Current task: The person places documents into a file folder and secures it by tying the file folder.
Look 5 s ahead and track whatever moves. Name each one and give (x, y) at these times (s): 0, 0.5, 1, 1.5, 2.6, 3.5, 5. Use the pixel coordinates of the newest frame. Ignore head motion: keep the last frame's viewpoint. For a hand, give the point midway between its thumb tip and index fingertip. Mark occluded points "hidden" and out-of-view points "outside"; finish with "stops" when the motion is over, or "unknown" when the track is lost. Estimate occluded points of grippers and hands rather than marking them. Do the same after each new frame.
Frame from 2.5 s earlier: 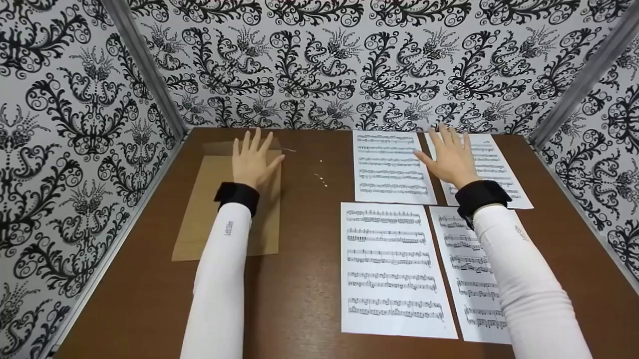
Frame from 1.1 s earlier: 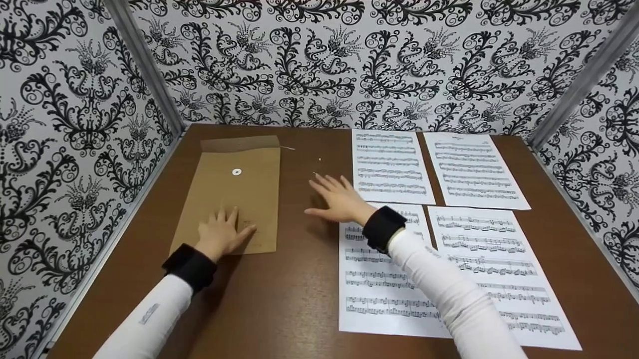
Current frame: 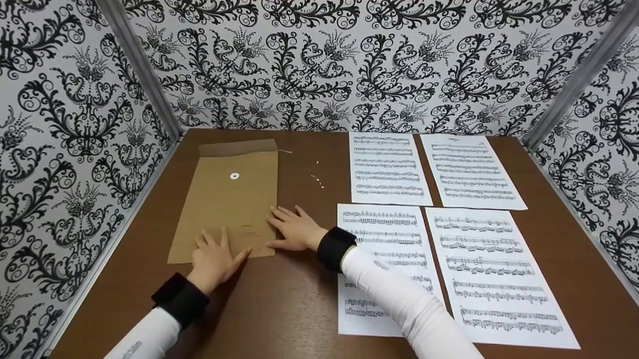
brown string-tie envelope: (230, 198) (233, 197) (241, 200) (248, 204) (252, 209) (248, 212) (244, 215)
left hand: (236, 242) (235, 240) (229, 234) (226, 231) (228, 232) (223, 226) (233, 204)
right hand: (268, 233) (268, 236) (268, 244) (263, 258) (292, 222) (292, 228) (276, 265)

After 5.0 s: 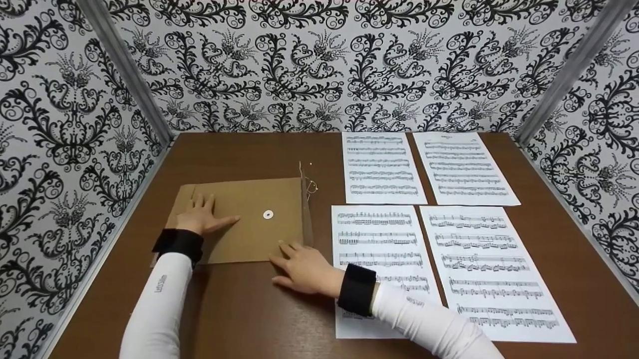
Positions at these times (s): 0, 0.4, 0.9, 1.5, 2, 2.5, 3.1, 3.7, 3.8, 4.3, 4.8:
right hand: (272, 269) (270, 273) (282, 242) (309, 237) (306, 247) (306, 250) (301, 244) (301, 230) (301, 228) (303, 222) (304, 220)

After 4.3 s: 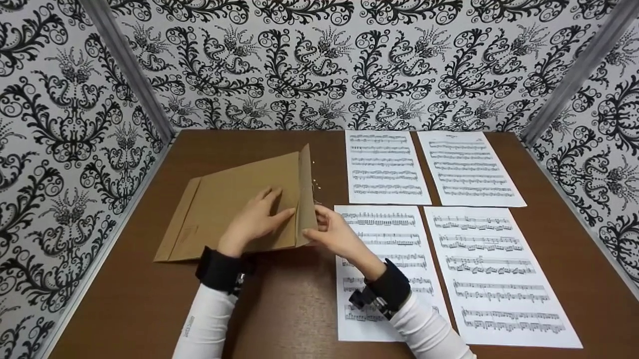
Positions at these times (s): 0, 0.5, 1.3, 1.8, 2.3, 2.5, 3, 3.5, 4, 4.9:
left hand: (287, 201) (291, 198) (294, 198) (294, 197) (289, 195) (288, 194) (288, 194) (287, 191) (277, 185) (283, 187)
right hand: (306, 222) (307, 220) (306, 221) (306, 222) (305, 224) (307, 222) (303, 218) (307, 215) (309, 216) (312, 209)

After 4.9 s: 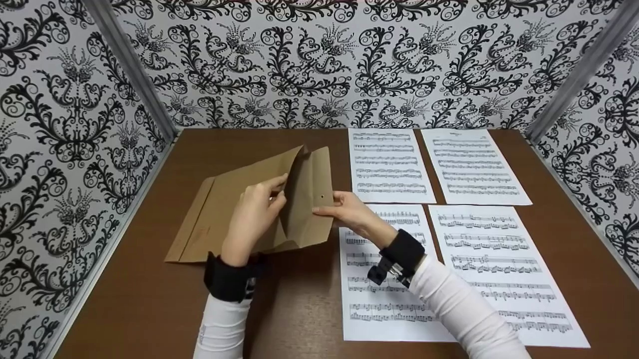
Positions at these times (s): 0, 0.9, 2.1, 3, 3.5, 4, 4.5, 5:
brown string-tie envelope: (251, 204) (244, 213) (238, 215) stops
left hand: (287, 186) (296, 199) (297, 210) (301, 218) (320, 212) (349, 241) (359, 275) (357, 283)
right hand: (316, 208) (319, 214) (313, 218) (325, 213) (355, 209) (392, 213) (424, 207) (429, 210)

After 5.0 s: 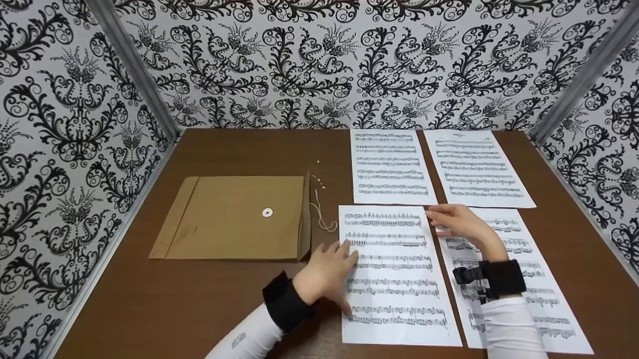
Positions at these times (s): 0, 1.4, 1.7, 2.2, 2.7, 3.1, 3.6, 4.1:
sheet music page: (391, 269) (392, 268) (392, 267) (395, 264) (394, 245) (400, 233) (396, 227) (390, 216)
right hand: (431, 213) (424, 217) (425, 217) (429, 210) (440, 202) (452, 197) stops

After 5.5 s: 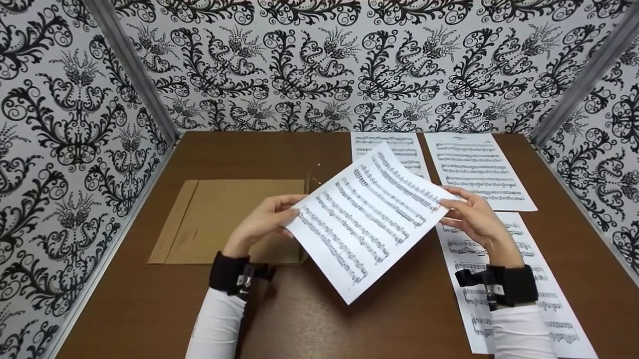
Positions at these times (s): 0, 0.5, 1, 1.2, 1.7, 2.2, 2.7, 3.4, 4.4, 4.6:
sheet music page: (367, 217) (368, 225) (370, 218) (373, 208) (377, 199) (375, 199) (368, 199) (363, 203) (362, 210) (363, 210)
left hand: (308, 209) (307, 210) (306, 202) (309, 202) (324, 209) (332, 211) (326, 206) (317, 206) stops
right hand: (441, 197) (426, 208) (431, 204) (435, 200) (439, 197) (435, 196) (431, 199) (430, 205) (423, 204) (419, 203)

